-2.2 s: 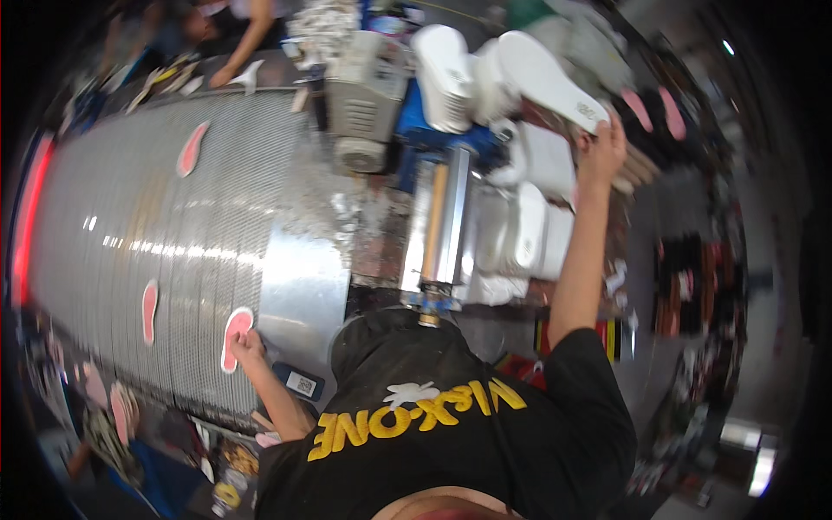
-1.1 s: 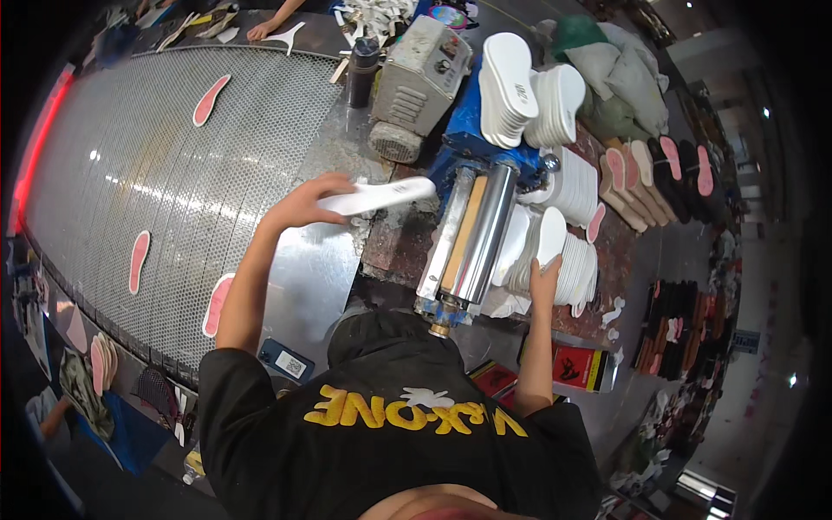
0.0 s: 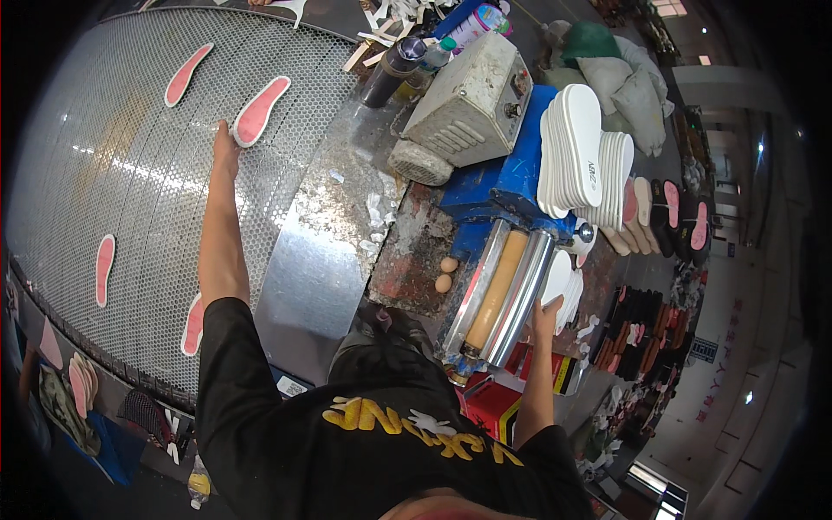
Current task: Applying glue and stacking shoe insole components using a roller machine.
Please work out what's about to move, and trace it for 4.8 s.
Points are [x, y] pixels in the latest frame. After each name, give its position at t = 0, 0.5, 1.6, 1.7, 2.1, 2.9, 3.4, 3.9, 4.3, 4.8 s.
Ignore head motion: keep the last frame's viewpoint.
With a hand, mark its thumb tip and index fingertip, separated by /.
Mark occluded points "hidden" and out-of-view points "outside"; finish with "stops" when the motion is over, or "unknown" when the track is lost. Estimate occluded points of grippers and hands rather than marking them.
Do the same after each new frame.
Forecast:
white insole with pink underside: [194, 325] [194, 325] [177, 309] [175, 310] [149, 300] stops
white insole with pink underside: [261, 110] [236, 131] stops
white insole with pink underside: [555, 279] [575, 281] [564, 306] [560, 308] [556, 321] [455, 273] [309, 304] [226, 327] [228, 321] [222, 312]
white insole with pink underside: hidden hidden hidden hidden [564, 286] [564, 286] [554, 277] [554, 277] [554, 279] [552, 302]
left hand: [220, 123]/[232, 126] [309, 277]/[305, 267] [174, 306]/[184, 297] [179, 308]/[187, 301] [378, 288]/[379, 260] [408, 267]/[436, 235] [306, 308]/[307, 288] [225, 331]/[227, 318] [231, 320]/[227, 318] [219, 314]/[207, 310]
right hand: [536, 296]/[561, 295] [550, 295]/[568, 295] [550, 318]/[571, 301] [548, 324]/[568, 304] [550, 331]/[568, 307] [545, 307]/[550, 293] [537, 286]/[559, 277] [537, 285]/[560, 276] [539, 287]/[561, 277] [609, 208]/[626, 192]

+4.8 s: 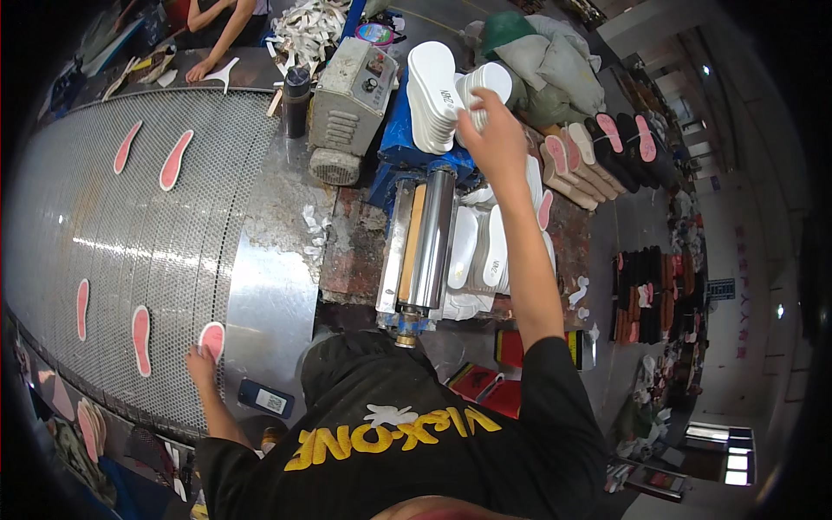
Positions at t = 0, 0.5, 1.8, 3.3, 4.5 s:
white insole with pink underside: [209, 348] [212, 364] [181, 352] stops
white insole with pink underside: [438, 78] [443, 70] [368, 237] [223, 175] [198, 168]
white insole with pink underside: [495, 247] [495, 247] [500, 239] [507, 244] [510, 236]
left hand: [204, 345]/[195, 345] [234, 316]/[215, 308] [334, 248]/[350, 215] [212, 207]/[211, 204] [297, 314]/[293, 317]
right hand: [471, 116]/[485, 97] [452, 88]/[476, 73] [495, 265]/[511, 256] [500, 275]/[511, 263] [501, 261]/[521, 257]

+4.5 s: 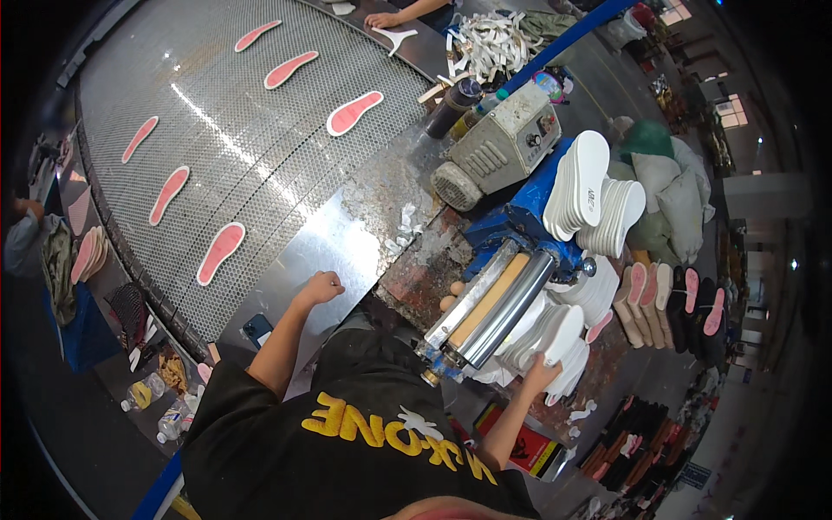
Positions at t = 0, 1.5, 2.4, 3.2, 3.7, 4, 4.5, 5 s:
white insole with pink underside: [562, 335] [597, 511] [446, 517] [441, 504] [449, 492] [466, 497] [486, 467] [486, 457]
translucent honeycomb mesh piece: hidden hidden [245, 395] [220, 398] [246, 392] [266, 356] [319, 303] [330, 300]
left hand: [342, 288]/[335, 288] [348, 287]/[338, 275] [260, 402]/[271, 396] [216, 430]/[217, 417] [213, 421]/[233, 423] [209, 388]/[232, 392] [298, 312]/[302, 311] [295, 285]/[321, 283]
right hand: [542, 352]/[559, 358] [585, 470]/[599, 426] [450, 422]/[440, 384] [443, 420]/[425, 382] [443, 420]/[432, 381] [456, 423]/[443, 388] [465, 417]/[457, 385] [461, 417]/[455, 384]

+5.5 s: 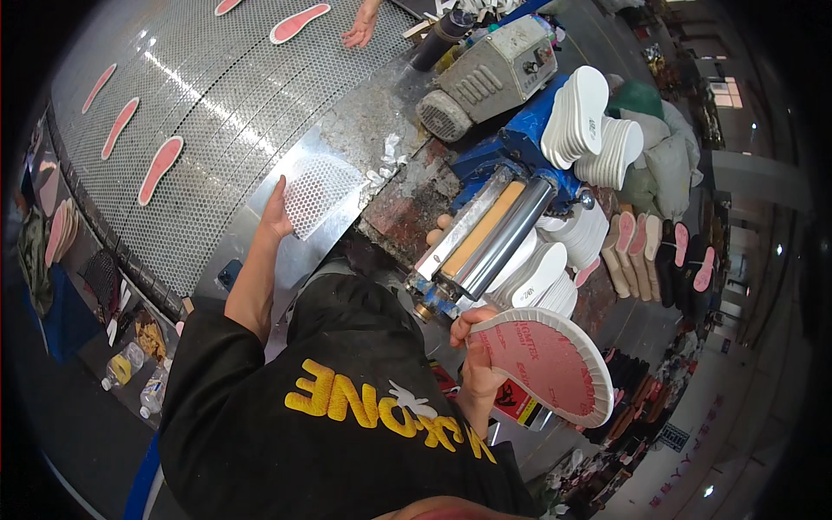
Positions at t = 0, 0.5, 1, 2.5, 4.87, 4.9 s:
white insole with pink underside: [543, 360] [540, 346] [524, 322] [427, 178] [177, 187] [177, 187]
translucent honeycomb mesh piece: [318, 195] [314, 69] hidden hidden hidden hidden
left hand: [282, 177]/[311, 179] [273, 67]/[300, 64] [283, 51]/[300, 54] [396, 190]/[425, 154] [308, 225]/[301, 223] [308, 225]/[301, 222]
right hand: [473, 342]/[467, 315] [474, 325]/[470, 305] [473, 305]/[485, 286] [515, 278]/[544, 278] [576, 121]/[600, 124] [579, 120]/[603, 125]

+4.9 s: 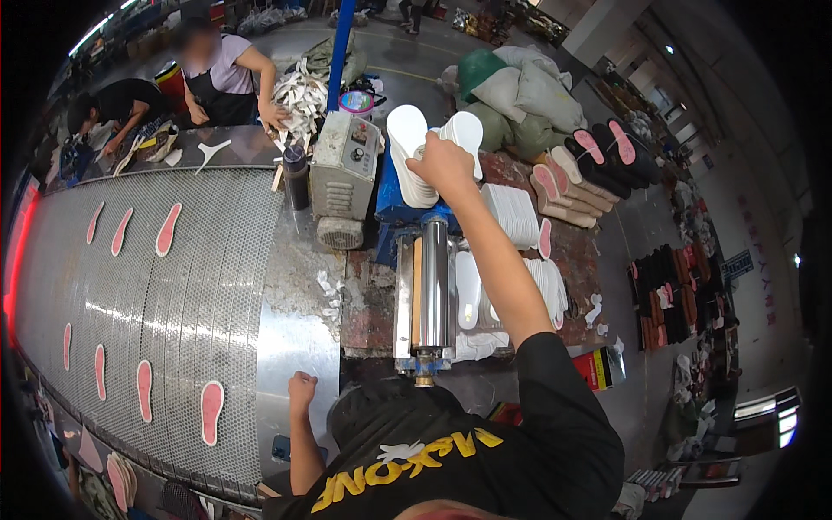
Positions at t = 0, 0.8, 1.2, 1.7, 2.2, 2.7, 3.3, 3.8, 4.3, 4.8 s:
white insole with pink underside: [408, 138] [481, 299] [418, 292] [297, 351] [259, 351] [222, 235] [207, 241] stops
white insole with pink underside: [501, 271] [501, 271] [501, 274] [501, 272] [505, 276] [515, 276] [515, 276] [503, 277] [479, 298] [395, 286]
left hand: [314, 378]/[308, 379] [383, 309]/[388, 273] [373, 311]/[382, 279] [296, 367]/[299, 354] [240, 376]/[252, 363] [202, 265]/[219, 267] [210, 275]/[215, 275] [254, 292]/[259, 291] [364, 309]/[368, 289] [371, 307]/[378, 268]
right hand: [414, 160]/[434, 144] [520, 290]/[519, 287] [498, 295]/[511, 282] [490, 297]/[510, 281] [490, 304]/[513, 281] [498, 311]/[521, 286] [502, 304]/[522, 286] [493, 298]/[510, 296] [504, 319]/[510, 288] [489, 297]/[500, 278]

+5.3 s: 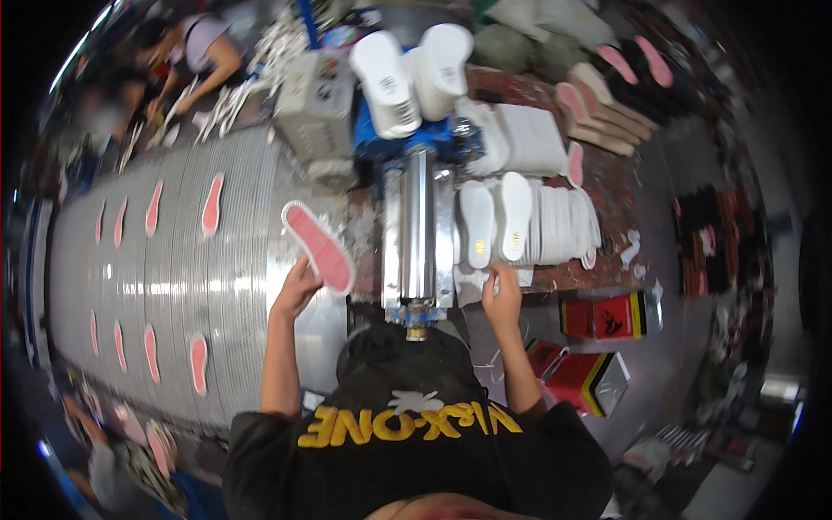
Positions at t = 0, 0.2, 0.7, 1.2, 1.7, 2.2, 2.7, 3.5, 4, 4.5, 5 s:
white insole with pink underside: [318, 247] [320, 248] [294, 263] [285, 292] [283, 303] [285, 299] [290, 291] [292, 300] [252, 364] stops
left hand: [322, 279]/[321, 246] [327, 275]/[319, 242] [301, 282]/[297, 252] [293, 305]/[290, 279] [292, 312]/[288, 290] [293, 308]/[291, 289] [296, 300]/[297, 283] [289, 303]/[299, 288] [258, 371]/[269, 365] [267, 355]/[262, 359] [265, 348]/[271, 344]
right hand: [490, 278]/[493, 268] [462, 320]/[461, 319] [477, 320]/[476, 323] [482, 311]/[477, 313] [478, 301]/[477, 300] [475, 301]/[473, 305] [477, 309]/[473, 309] [477, 304]/[475, 305] [472, 301]/[475, 302] [500, 335]/[504, 334] [435, 82]/[461, 66]

